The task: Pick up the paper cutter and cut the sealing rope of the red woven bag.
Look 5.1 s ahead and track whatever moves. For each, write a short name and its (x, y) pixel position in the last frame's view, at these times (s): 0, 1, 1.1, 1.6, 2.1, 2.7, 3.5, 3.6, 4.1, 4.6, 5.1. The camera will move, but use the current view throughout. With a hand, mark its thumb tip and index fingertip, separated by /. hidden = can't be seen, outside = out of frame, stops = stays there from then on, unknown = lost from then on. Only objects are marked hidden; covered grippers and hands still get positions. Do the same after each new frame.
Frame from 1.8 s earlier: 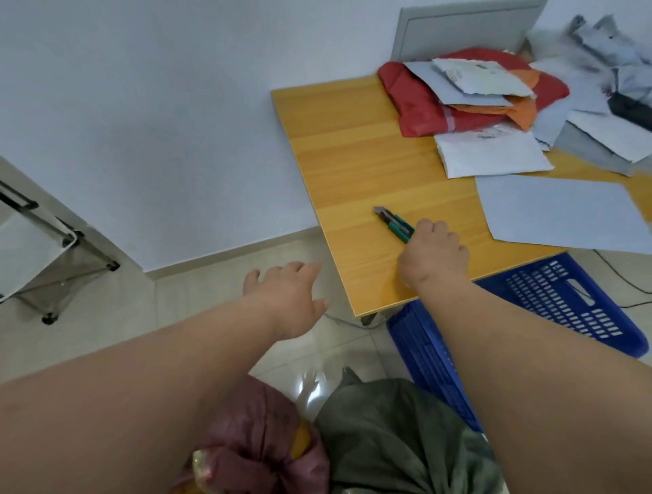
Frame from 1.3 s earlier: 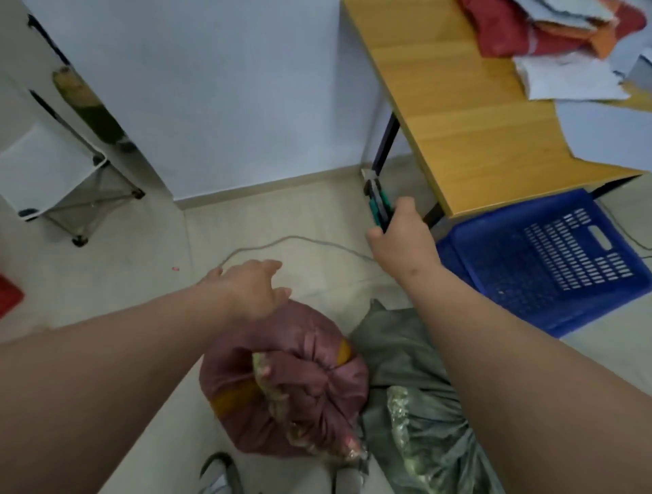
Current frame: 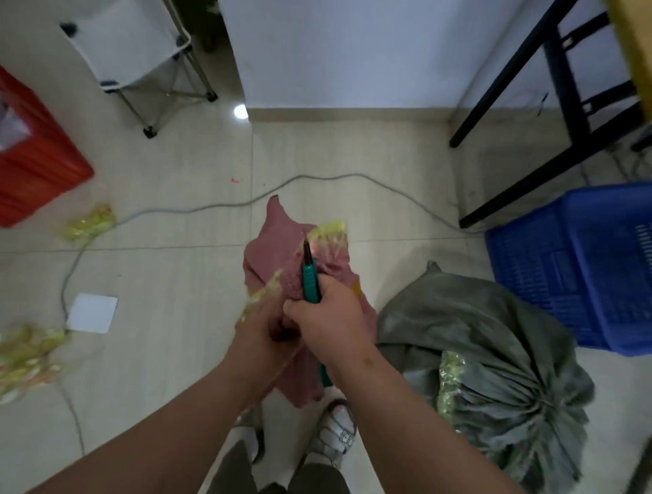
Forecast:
green and black utility knife: (313, 295) hidden hidden hidden hidden hidden hidden hidden hidden outside outside
red woven bag: (295, 295) outside outside outside outside outside outside outside outside outside outside

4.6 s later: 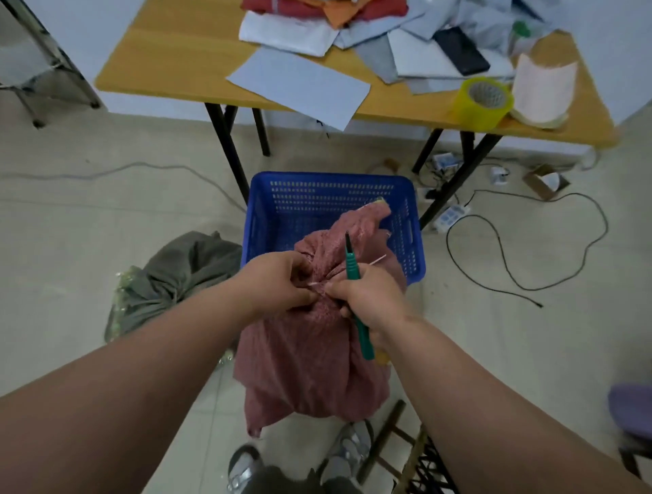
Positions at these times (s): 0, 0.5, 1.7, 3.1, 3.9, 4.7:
green and black utility knife: (358, 294) (329, 360) (289, 337) (282, 357) (280, 360) (288, 353)
red woven bag: (316, 336) (283, 377) (282, 362) (278, 376) (275, 377) (278, 373)
white zip tie: (319, 283) (300, 345) (280, 316) (272, 339) (267, 339) (276, 336)
left hand: (317, 296)/(311, 273) (291, 349)/(298, 331) (276, 317)/(277, 317) (271, 342)/(269, 342) (268, 339)/(264, 343) (275, 334)/(274, 340)
right hand: (325, 284)/(329, 283) (304, 350)/(308, 347) (280, 333)/(284, 332) (277, 358)/(278, 349) (276, 361)/(275, 357) (283, 355)/(283, 348)

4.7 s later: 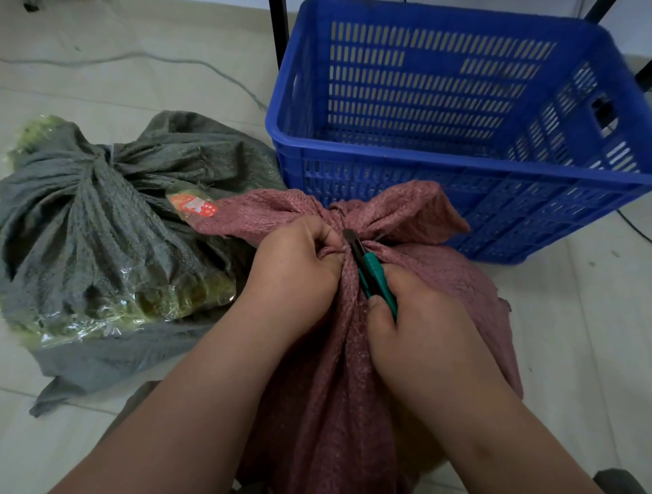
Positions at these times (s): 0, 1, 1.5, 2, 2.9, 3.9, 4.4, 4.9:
green and black utility knife: (379, 292) (385, 305) (417, 295) (424, 283) (383, 304) (461, 263) (432, 288) (498, 280)
red woven bag: (341, 351) (354, 361) (354, 358) (356, 358) (346, 358) (361, 353) (364, 363) (362, 339)
white zip tie: (343, 250) (350, 251) (366, 239) (369, 244) (359, 246) (401, 245) (451, 236) (502, 227)
left hand: (338, 248)/(338, 255) (339, 248)/(342, 256) (356, 242)/(354, 242) (357, 253)/(357, 252) (357, 252)/(354, 253) (361, 246)/(368, 239) (354, 239)/(365, 234) (300, 207)/(315, 197)
right hand: (366, 294)/(362, 281) (374, 308)/(368, 281) (367, 270)/(382, 283) (395, 275)/(412, 291) (370, 300)/(376, 312) (441, 242)/(440, 259) (390, 258)/(408, 283) (453, 246)/(460, 257)

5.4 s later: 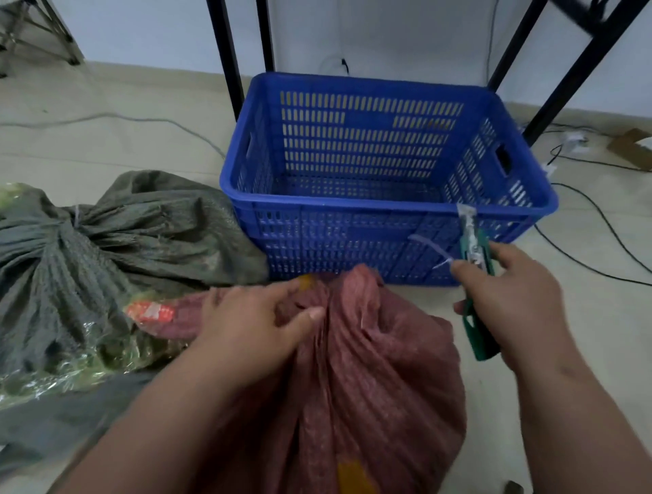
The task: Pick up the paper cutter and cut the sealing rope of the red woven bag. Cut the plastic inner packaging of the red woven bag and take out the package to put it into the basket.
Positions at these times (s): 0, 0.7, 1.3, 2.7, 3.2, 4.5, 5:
green and black utility knife: (477, 280) (363, 321) (422, 289) (403, 249) (366, 255) (339, 255) (294, 287)
red woven bag: (341, 387) (327, 403) (355, 403) (318, 369) (303, 366) (286, 374) (262, 390)
left hand: (325, 313)/(304, 283) (323, 318)/(326, 302) (361, 377)/(369, 364) (302, 255)/(294, 242) (284, 244)/(285, 245) (242, 231)/(249, 235) (236, 228)/(256, 233)
right hand: (447, 254)/(464, 252) (324, 332)/(333, 302) (381, 287)/(415, 273) (345, 246)/(375, 226) (311, 266)/(338, 240) (302, 256)/(325, 235) (276, 291)/(282, 281)

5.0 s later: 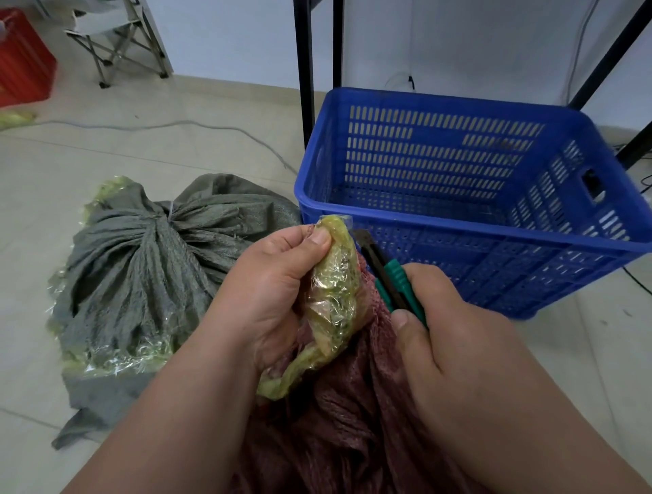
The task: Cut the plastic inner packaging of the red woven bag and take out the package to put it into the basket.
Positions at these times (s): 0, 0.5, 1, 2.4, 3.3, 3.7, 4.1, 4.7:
green and black utility knife: (404, 303) (408, 309) (414, 353) (394, 372) (380, 369) (461, 381) (645, 333) (592, 212)
red woven bag: (346, 402) (338, 404) (341, 410) (352, 421) (344, 410) (347, 386) (419, 326) (448, 333)
left hand: (333, 236)/(346, 242) (338, 231)/(341, 257) (345, 234)/(336, 265) (345, 232)/(343, 263) (307, 214)/(323, 228) (334, 137)/(357, 144) (445, 10)/(468, 12) (476, 140)/(479, 53)
right hand: (385, 304)/(390, 295) (388, 309)/(395, 307) (390, 313)/(392, 329) (373, 333)/(365, 343) (372, 369)/(377, 367) (419, 356)/(404, 352) (570, 328)/(545, 277) (539, 195)/(578, 177)

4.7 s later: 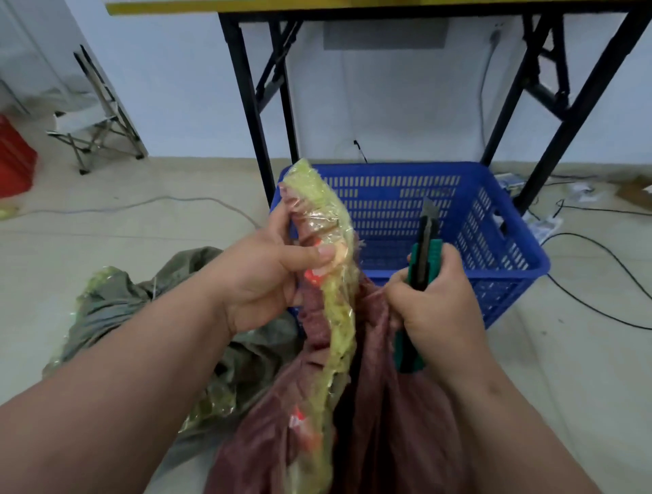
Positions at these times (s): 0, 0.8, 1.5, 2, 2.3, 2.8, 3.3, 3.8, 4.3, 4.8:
green and black utility knife: (421, 285) (353, 366) (341, 376) (338, 375) (344, 372) hidden hidden hidden hidden hidden
red woven bag: (341, 377) (307, 357) (289, 380) (291, 383) (304, 369) (309, 251) hidden hidden hidden hidden
left hand: (338, 257)/(338, 202) (302, 252)/(297, 165) (346, 228)/(330, 155) (340, 222)/(313, 151) (337, 209)/(312, 138) outside unknown
right hand: (392, 276)/(409, 265) (332, 335)/(322, 299) (324, 319)/(315, 324) (324, 330)/(316, 328) (326, 337)/(322, 332) unknown

